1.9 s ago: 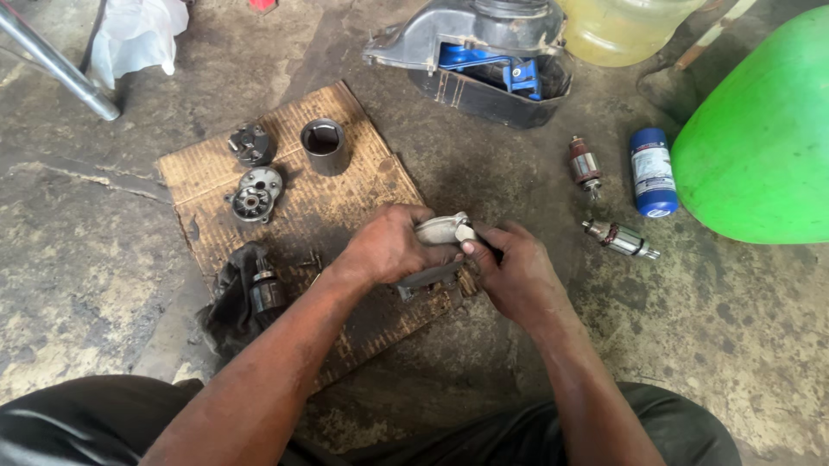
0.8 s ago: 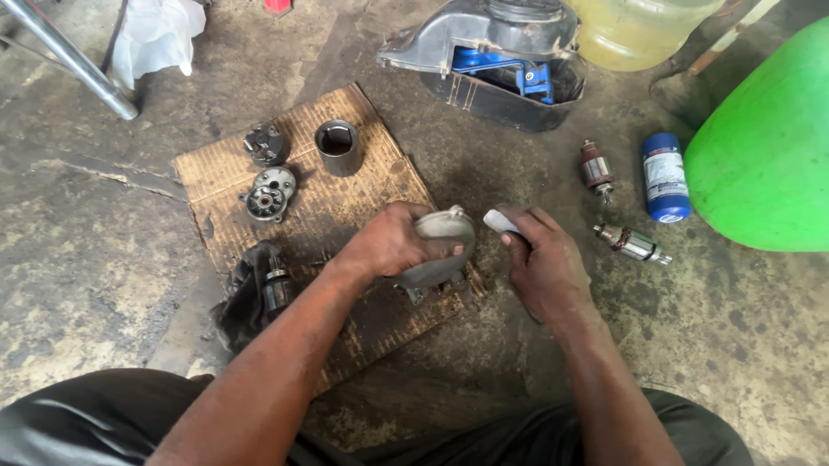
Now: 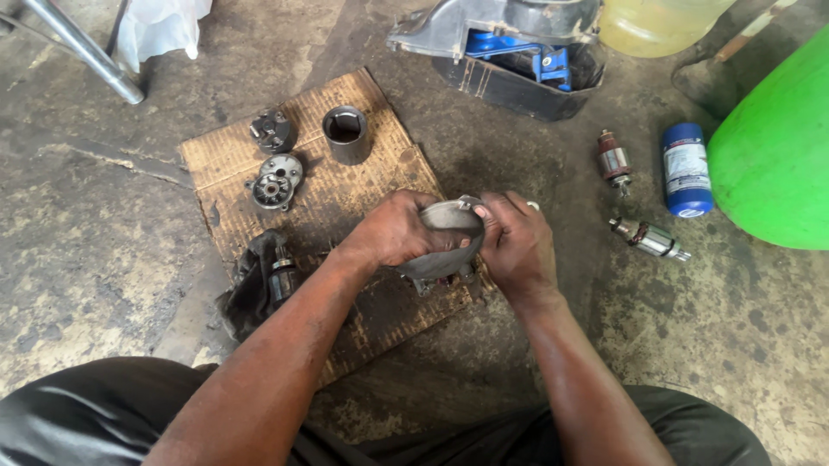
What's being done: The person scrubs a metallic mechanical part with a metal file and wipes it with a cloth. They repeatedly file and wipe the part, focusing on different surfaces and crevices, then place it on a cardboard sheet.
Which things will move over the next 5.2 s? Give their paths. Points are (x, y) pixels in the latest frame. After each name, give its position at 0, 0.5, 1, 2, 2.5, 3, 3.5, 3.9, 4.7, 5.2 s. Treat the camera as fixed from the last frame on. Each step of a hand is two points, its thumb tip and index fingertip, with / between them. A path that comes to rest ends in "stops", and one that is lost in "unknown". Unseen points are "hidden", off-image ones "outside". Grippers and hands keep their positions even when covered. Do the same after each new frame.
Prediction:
domed silver metal cover with lever: (447, 242) (447, 241) (450, 240) (497, 241) (499, 242) (494, 238) (497, 250) (496, 240) (487, 236) (497, 250)
flat metal file: (499, 207) (500, 206) (503, 205) (512, 218) (517, 213) (520, 226) (536, 239) (553, 227) (528, 226) (534, 244)
left hand: (460, 247)/(446, 224) (460, 249)/(445, 224) (462, 247)/(448, 228) (500, 262)/(486, 242) (502, 265)/(488, 245) (492, 260)/(483, 241) (485, 276)/(489, 258) (495, 269)/(482, 240) (485, 267)/(478, 239) (482, 277)/(485, 259)
right hand: (483, 207)/(482, 193) (481, 207)/(481, 200) (487, 211)/(484, 203) (514, 230)/(523, 228) (518, 222)/(531, 229) (520, 233)/(526, 235) (530, 248)/(530, 241) (553, 237)/(552, 231) (532, 232)/(538, 216) (520, 253)/(531, 273)

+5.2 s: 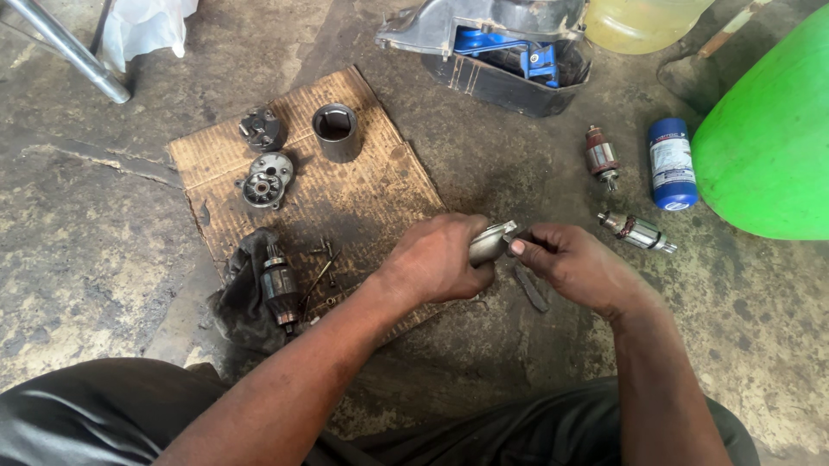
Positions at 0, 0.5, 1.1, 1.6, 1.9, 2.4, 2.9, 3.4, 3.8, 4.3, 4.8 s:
domed silver metal cover with lever: (488, 245) (489, 243) (471, 217) (470, 203) (480, 236) (453, 186) (459, 183) (471, 180) (470, 175) (473, 179) (468, 189)
flat metal file: (525, 238) (526, 239) (543, 194) (561, 215) (543, 209) (511, 199) (503, 184) (525, 191) (525, 194) (521, 195) (515, 208)
left hand: (474, 271)/(477, 253) (479, 269)/(477, 252) (472, 221)/(468, 200) (453, 200)/(451, 182) (476, 278)/(486, 227) (460, 194)/(437, 158) (461, 215)/(460, 192) (462, 222)/(469, 192) (452, 215)/(465, 198) (458, 223)/(473, 191) (476, 224)/(475, 199)
right hand: (511, 247)/(522, 266) (505, 245)/(514, 252) (541, 205)/(545, 175) (531, 208)/(522, 223) (524, 219)/(521, 212) (510, 229)/(513, 196) (506, 209)/(508, 173) (521, 215)/(526, 178) (521, 213)/(526, 184) (514, 204)/(529, 208) (512, 202)/(512, 170)

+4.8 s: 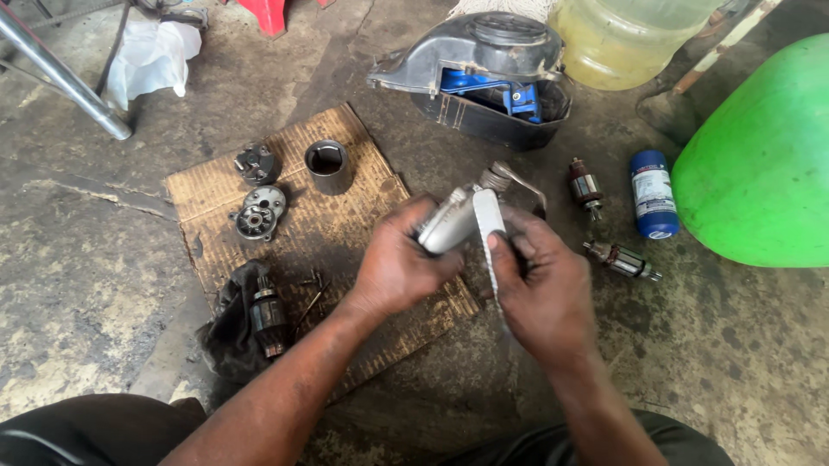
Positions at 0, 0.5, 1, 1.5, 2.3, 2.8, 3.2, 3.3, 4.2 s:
domed silver metal cover with lever: (449, 223) (453, 218) (462, 228) (453, 226) (451, 219) (453, 222) (477, 238) (476, 239) (457, 233)
flat metal file: (492, 242) (460, 300) (487, 282) (466, 285) (468, 243) (470, 230) (528, 202) (526, 214) (479, 222)
left hand: (458, 256)/(456, 233) (471, 263)/(453, 231) (461, 266)/(461, 236) (460, 261)/(455, 235) (455, 251)/(447, 221) (456, 255)/(459, 222) (455, 272)/(467, 245) (454, 272)/(468, 241) (440, 272)/(451, 237)
right hand: (489, 237)/(490, 206) (466, 256)/(469, 247) (490, 234)/(493, 228) (472, 249)/(474, 238) (471, 255)/(465, 229) (473, 256)/(476, 231) (512, 221)/(527, 196) (506, 231)/(532, 192) (485, 230)/(474, 212)

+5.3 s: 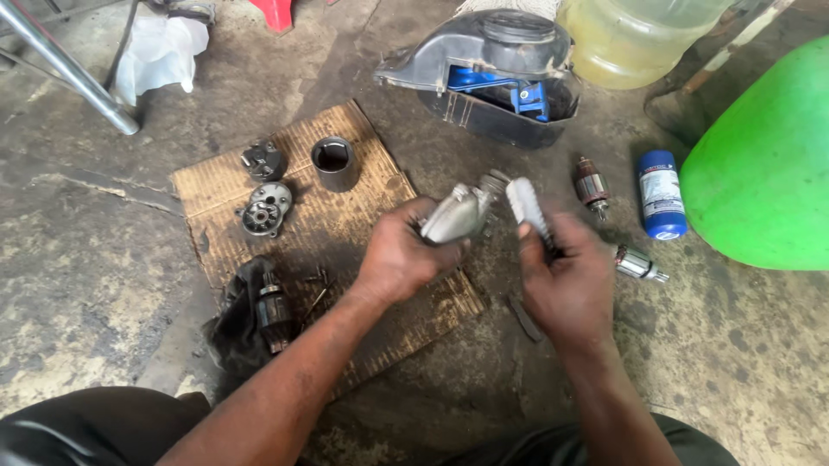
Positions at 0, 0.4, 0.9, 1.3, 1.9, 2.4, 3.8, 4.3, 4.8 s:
flat metal file: (530, 215) (504, 226) (499, 229) (499, 222) (489, 281) (467, 298) (476, 294) (501, 237) (500, 223)
left hand: (465, 253)/(456, 224) (464, 236)/(462, 237) (456, 241)/(451, 243) (462, 230)/(453, 248) (450, 215)/(451, 240) (461, 230)/(461, 235) (442, 211)/(446, 236) (461, 222)/(458, 229) (462, 222)/(460, 237)
right hand: (522, 226)/(518, 211) (499, 237)/(506, 206) (493, 239)/(489, 211) (496, 235)/(494, 207) (486, 239)/(496, 226) (474, 241)/(482, 239) (479, 258)/(480, 232) (485, 236)/(478, 245) (486, 239)/(496, 222)

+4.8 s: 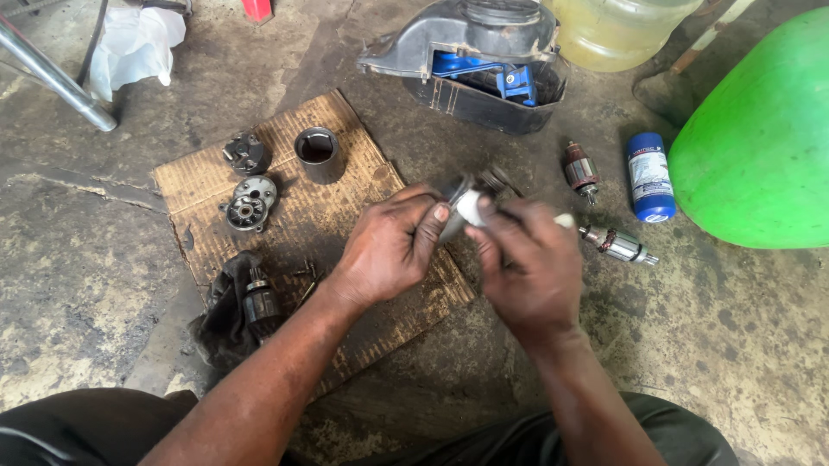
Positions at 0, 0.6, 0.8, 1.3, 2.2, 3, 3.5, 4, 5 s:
domed silver metal cover with lever: (453, 211) (449, 218) (454, 221) (426, 225) (427, 254) (419, 280) (423, 266) (423, 265) (424, 289)
flat metal file: (482, 211) (501, 233) (518, 234) (482, 243) (520, 220) (511, 225) (509, 224) (508, 222) (486, 235)
left hand: (444, 212)/(444, 227) (434, 199)/(439, 227) (437, 207)/(444, 229) (395, 184)/(411, 201) (425, 220)/(413, 188) (433, 233)/(417, 243) (424, 216)/(419, 226) (424, 227)/(412, 236) (419, 230)/(417, 227)
right hand: (468, 228)/(478, 209) (453, 237)/(459, 227) (469, 237)/(466, 240) (427, 264)/(423, 258) (521, 222)/(503, 225) (518, 240)/(478, 246) (496, 240)/(484, 230) (514, 225)/(484, 219) (498, 240)/(476, 228)

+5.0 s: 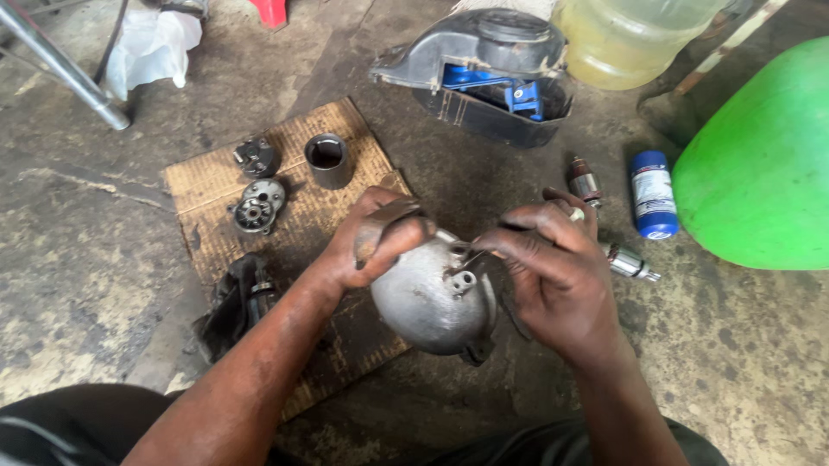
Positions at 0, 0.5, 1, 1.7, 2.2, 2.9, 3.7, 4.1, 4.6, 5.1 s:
domed silver metal cover with lever: (433, 296) (425, 297) (429, 298) (428, 301) (426, 306) (429, 302) (427, 302) (428, 316) (427, 293) (475, 246)
flat metal file: (499, 246) (501, 247) (507, 244) (519, 242) (508, 242) (519, 261) (509, 278) (499, 257) (498, 258) (524, 209)
left hand: (431, 238)/(428, 235) (424, 232)/(425, 240) (423, 238)/(427, 246) (423, 237)/(427, 242) (417, 239)/(431, 238) (433, 249)/(437, 238) (440, 262)/(431, 256) (447, 278)/(425, 277) (441, 260)/(429, 255) (455, 265)/(453, 235)
right hand: (509, 251)/(489, 239) (499, 254)/(485, 246) (519, 246)/(497, 240) (531, 247)/(514, 234) (516, 242)/(494, 234) (510, 282)/(487, 274) (515, 278)/(499, 275) (510, 263)/(485, 258) (509, 262)/(493, 251) (521, 222)/(525, 204)

